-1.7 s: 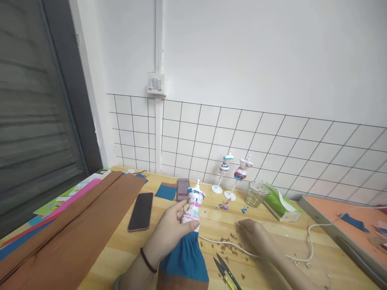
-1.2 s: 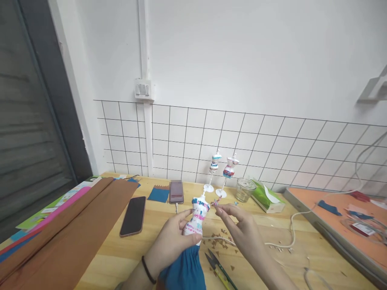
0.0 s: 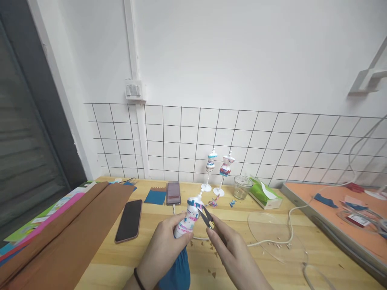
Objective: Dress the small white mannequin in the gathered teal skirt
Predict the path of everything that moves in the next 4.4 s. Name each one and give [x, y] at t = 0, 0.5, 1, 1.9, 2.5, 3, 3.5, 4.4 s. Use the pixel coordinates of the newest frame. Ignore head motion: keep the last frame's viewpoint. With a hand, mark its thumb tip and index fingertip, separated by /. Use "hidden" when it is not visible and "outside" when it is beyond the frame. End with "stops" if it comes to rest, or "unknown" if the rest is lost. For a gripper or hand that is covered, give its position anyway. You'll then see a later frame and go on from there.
small white mannequin with teal skirt: [181, 244] [192, 244] [195, 243] [178, 239] [185, 246] [189, 261] [195, 261] [208, 260]
yellow and black thread snips: [210, 222] [212, 219] [211, 216] [219, 264] [228, 283] stops
strip of tape with blue and pink scraps: [195, 205] [199, 206] [201, 207] [187, 198] [199, 209] [206, 227] [223, 260] [259, 242]
left hand: [191, 232]/[195, 213] [196, 232]/[201, 220] [196, 235]/[200, 219] [187, 224]/[175, 200] [193, 241]/[197, 213] [199, 266]/[207, 263] unknown
right hand: [209, 229]/[203, 213] [208, 226]/[203, 212] [209, 222]/[201, 212] [219, 272]/[214, 260] [209, 214]/[204, 210] [219, 235]/[220, 237] [236, 254]/[234, 264] [275, 241]/[275, 247]

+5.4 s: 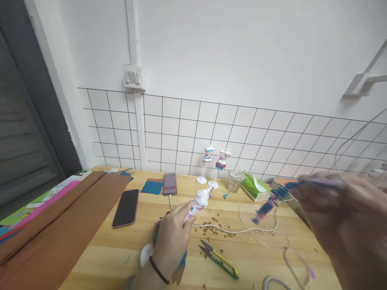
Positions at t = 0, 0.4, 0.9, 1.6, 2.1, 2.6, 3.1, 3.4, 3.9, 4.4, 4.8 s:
small white mannequin with teal skirt: [184, 223] [162, 217] [161, 214] [182, 226] [185, 227] [185, 228] [182, 230] [172, 223] [166, 212] [166, 220] [173, 210]
strip of tape with blue and pink scraps: [279, 196] [206, 187] [204, 193] stops
left hand: [190, 216]/[195, 202] [171, 197]/[158, 183] [169, 195]/[154, 184] [190, 212]/[178, 192] [196, 215]/[177, 190] [196, 217]/[172, 189] [193, 221]/[170, 184] [182, 216]/[166, 178] [160, 219]/[151, 189] [167, 240]/[158, 194] [139, 223]/[136, 218]
right hand: [299, 180]/[284, 183] [211, 181]/[211, 185] [205, 200]/[206, 195] [211, 215]/[214, 226] [202, 202]/[201, 208] [202, 208]/[197, 199] [195, 170]/[190, 172] [176, 169]/[175, 179] [168, 162]/[167, 171] [162, 165]/[162, 176] [178, 156]/[178, 165]

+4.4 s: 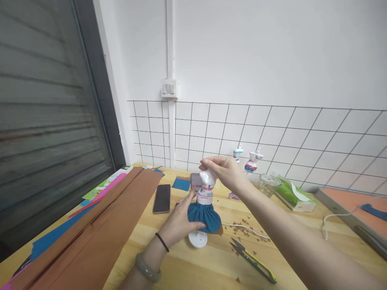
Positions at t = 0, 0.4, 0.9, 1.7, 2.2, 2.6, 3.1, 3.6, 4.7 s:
small white mannequin with teal skirt: [204, 207] [210, 199] [195, 189] [198, 184] [195, 184] [192, 185] [200, 183] [221, 187] [225, 193]
left hand: [203, 226]/[194, 186] [179, 207]/[174, 205] [188, 214]/[165, 203] [184, 211]/[170, 198] [189, 206]/[190, 204] [184, 202]/[187, 203] [199, 228]/[201, 235] outside outside/[214, 276]
right hand: [202, 160]/[200, 169] [215, 153]/[213, 162] [220, 151]/[217, 158] [229, 165]/[227, 170] [222, 163]/[221, 169] [221, 162]/[219, 169] [225, 158]/[224, 165] [219, 157]/[221, 161] [226, 158]/[226, 151]

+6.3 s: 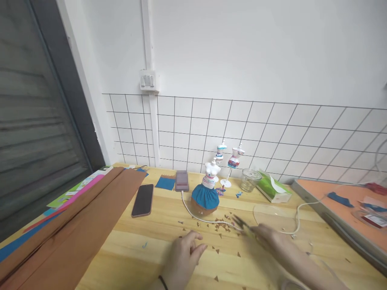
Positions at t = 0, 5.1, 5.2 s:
yellow and black thread snips: [251, 230] [248, 215] [248, 215]
large brown crepe paper sheet: [85, 227] [82, 278] [84, 277]
left hand: [201, 246]/[203, 240] [40, 283]/[59, 266] [44, 285]/[61, 268]
right hand: [257, 235]/[254, 242] outside outside

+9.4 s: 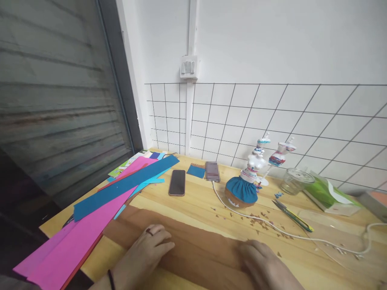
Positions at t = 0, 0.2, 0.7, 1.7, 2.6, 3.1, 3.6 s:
large brown crepe paper sheet: [190, 250] [193, 252] [193, 248] [184, 244] [190, 241] stops
left hand: [165, 249]/[176, 251] [184, 281]/[188, 263] [181, 263]/[188, 261] [162, 257]/[175, 246] outside/[197, 259] [180, 244]/[185, 223] [157, 216]/[157, 201]
right hand: [249, 259]/[239, 256] [241, 247]/[231, 240] [241, 250]/[239, 257] [237, 257]/[231, 257] [243, 254]/[237, 243] unknown

